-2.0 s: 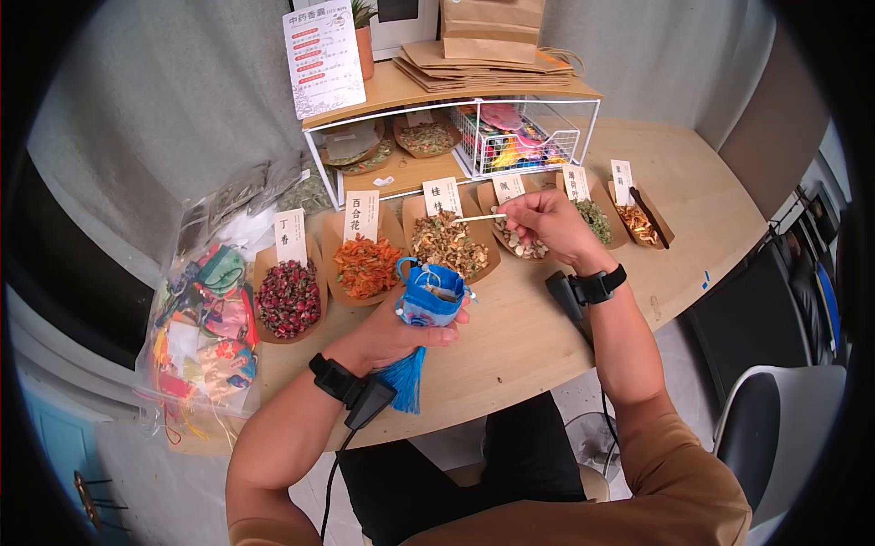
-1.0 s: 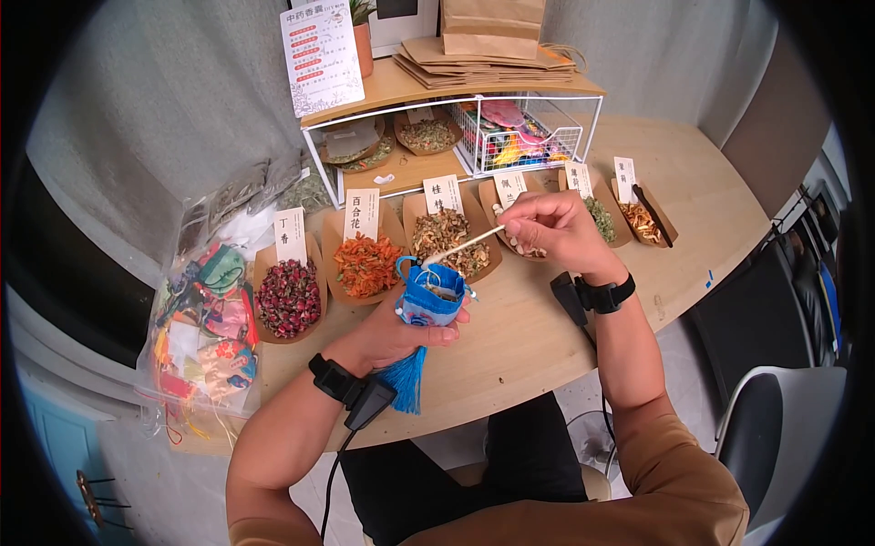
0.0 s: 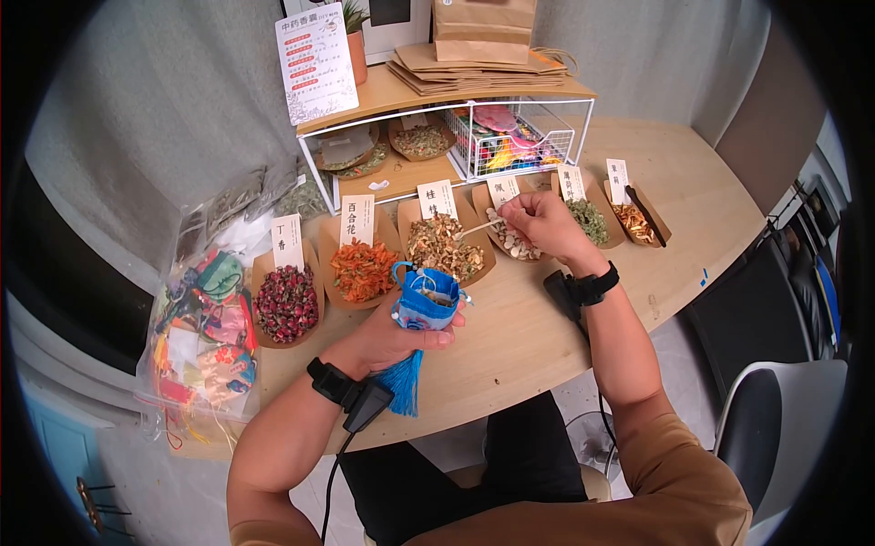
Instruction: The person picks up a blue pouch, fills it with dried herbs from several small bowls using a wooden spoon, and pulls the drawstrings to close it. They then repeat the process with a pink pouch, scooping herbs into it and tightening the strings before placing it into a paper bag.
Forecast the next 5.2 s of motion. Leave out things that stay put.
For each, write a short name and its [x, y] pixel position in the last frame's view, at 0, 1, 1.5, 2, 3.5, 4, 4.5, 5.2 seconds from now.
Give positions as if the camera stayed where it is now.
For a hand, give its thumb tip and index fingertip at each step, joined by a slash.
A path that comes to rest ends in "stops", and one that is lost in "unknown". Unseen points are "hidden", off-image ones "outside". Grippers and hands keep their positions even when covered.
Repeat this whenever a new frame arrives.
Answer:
right hand: [503, 213]/[504, 223] [494, 229]/[491, 237] [495, 222]/[492, 231] [498, 217]/[495, 226] [510, 205]/[507, 209] [502, 226]/[503, 233] [492, 229]/[489, 238] [496, 219]/[490, 225]

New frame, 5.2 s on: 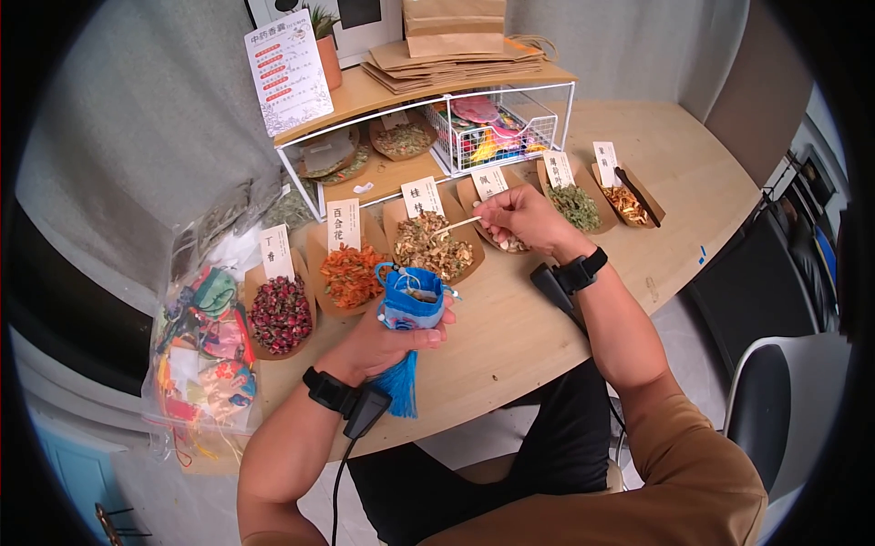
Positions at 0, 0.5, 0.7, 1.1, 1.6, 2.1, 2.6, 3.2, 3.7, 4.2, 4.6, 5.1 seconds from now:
small wooden spoon: [458, 225] [457, 215] [453, 225] [452, 257] [460, 209] [465, 230] [458, 234] [462, 227] [460, 217] [448, 248] [448, 238] [470, 221]
right hand: [482, 213]/[476, 219] [484, 202]/[476, 209] [488, 211]/[476, 212] [483, 239]/[472, 233] [491, 197]/[487, 199] [489, 214]/[487, 218] [483, 225]/[480, 231] [486, 221]/[479, 224] [486, 208]/[479, 211] [484, 231]/[471, 228] [485, 220]/[473, 216] [499, 207]/[495, 202]

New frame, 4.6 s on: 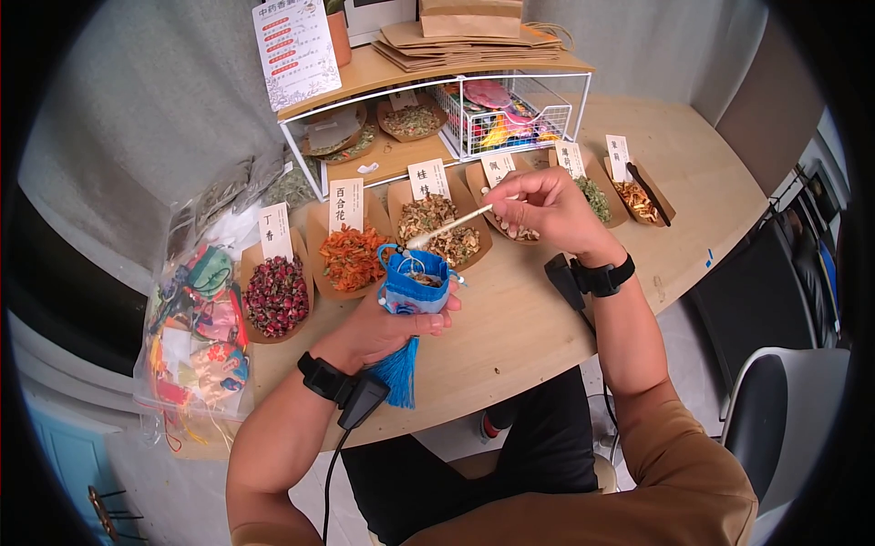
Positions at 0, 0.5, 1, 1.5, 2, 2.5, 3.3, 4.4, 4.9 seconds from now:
small wooden spoon: [457, 222] [479, 206] [477, 209] [480, 205] [469, 222] [470, 216] [470, 200] [464, 198] [474, 221]
right hand: [496, 205]/[484, 200] [509, 194]/[506, 189] [509, 185]/[511, 189] [515, 180]/[517, 184] [497, 201]/[499, 211] [495, 198]/[498, 209] [505, 185]/[501, 192] [511, 179]/[507, 181] [504, 206]/[503, 208]

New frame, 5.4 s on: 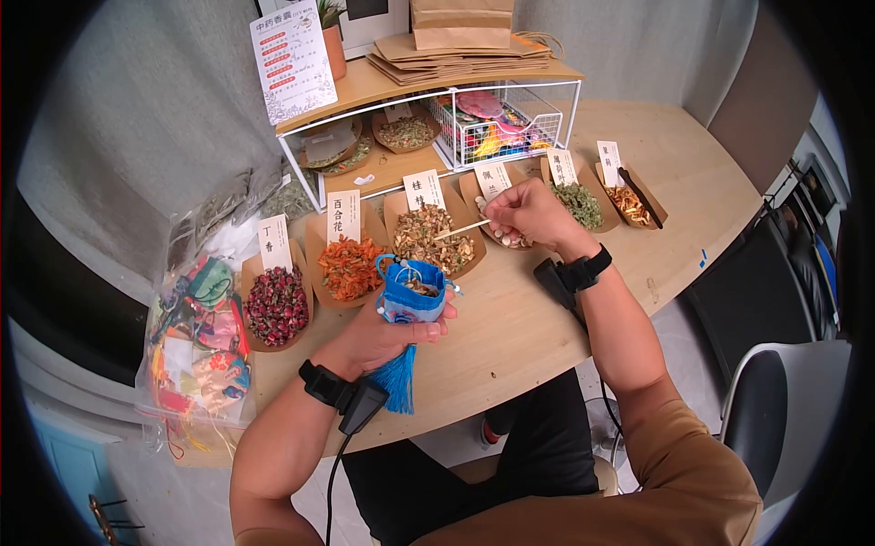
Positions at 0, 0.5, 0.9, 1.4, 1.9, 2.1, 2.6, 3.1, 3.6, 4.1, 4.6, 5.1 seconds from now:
small wooden spoon: [462, 229] [463, 224] [461, 214] [451, 244] [466, 196] [477, 216] [464, 234] [463, 223] [461, 210] [451, 247] [475, 210] [461, 235]
right hand: [490, 214]/[490, 219] [491, 207]/[490, 213] [494, 200]/[491, 205] [492, 215]/[485, 212] [508, 189]/[506, 189] [512, 201]/[511, 198] [493, 223]/[491, 226] [493, 212]/[493, 216] [496, 198]/[494, 204] [495, 217]/[490, 211] [511, 199]/[511, 198] [489, 225]/[490, 229]

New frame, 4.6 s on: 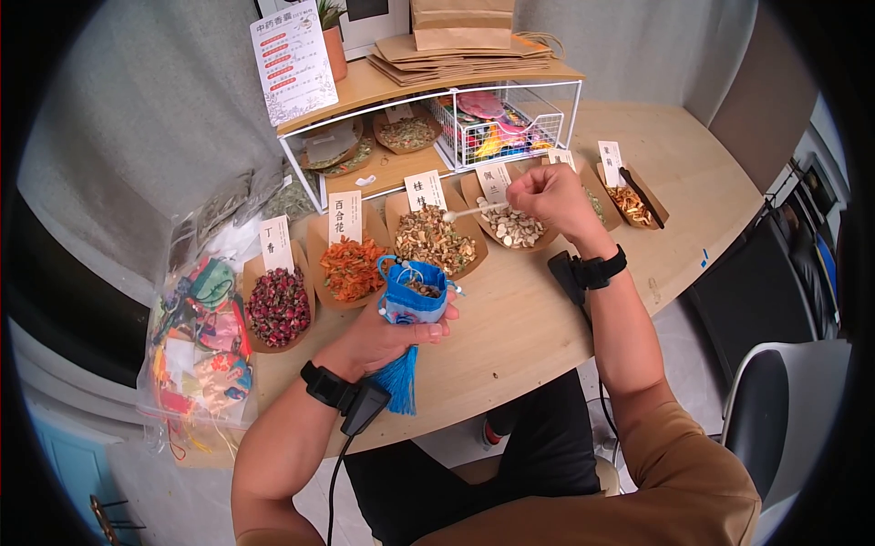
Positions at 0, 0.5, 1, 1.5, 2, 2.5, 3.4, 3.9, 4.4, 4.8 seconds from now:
small wooden spoon: [477, 210] [463, 235] [463, 228] [463, 222] [458, 217] [449, 247] [472, 234] [463, 231] [460, 222] [459, 214]
right hand: [512, 199]/[513, 198] [491, 225]/[492, 229] [492, 217]/[492, 221] [492, 214]/[494, 217] [498, 209]/[494, 211] [495, 221]/[491, 211] [504, 222]/[503, 221] [496, 222]/[494, 226] [494, 214]/[493, 217] [494, 209]/[494, 211]

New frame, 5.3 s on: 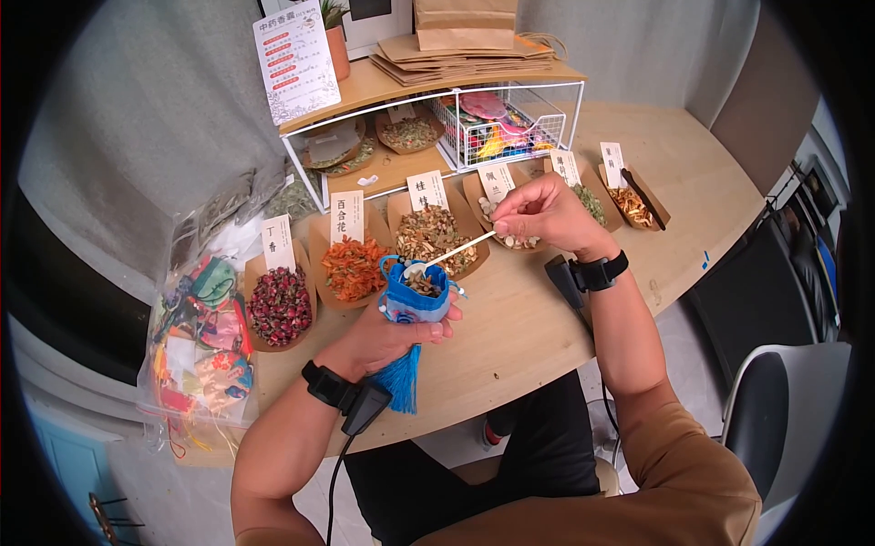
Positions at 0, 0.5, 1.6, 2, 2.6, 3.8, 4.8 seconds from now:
small wooden spoon: [455, 251] [469, 209] [464, 226] [463, 219] [454, 249] [478, 219] [464, 232]
right hand: [497, 225]/[492, 220] [506, 202]/[507, 202] [495, 221]/[495, 224] [497, 214]/[497, 217] [499, 226]/[494, 217] [512, 210]/[514, 210] [492, 224]/[496, 235]

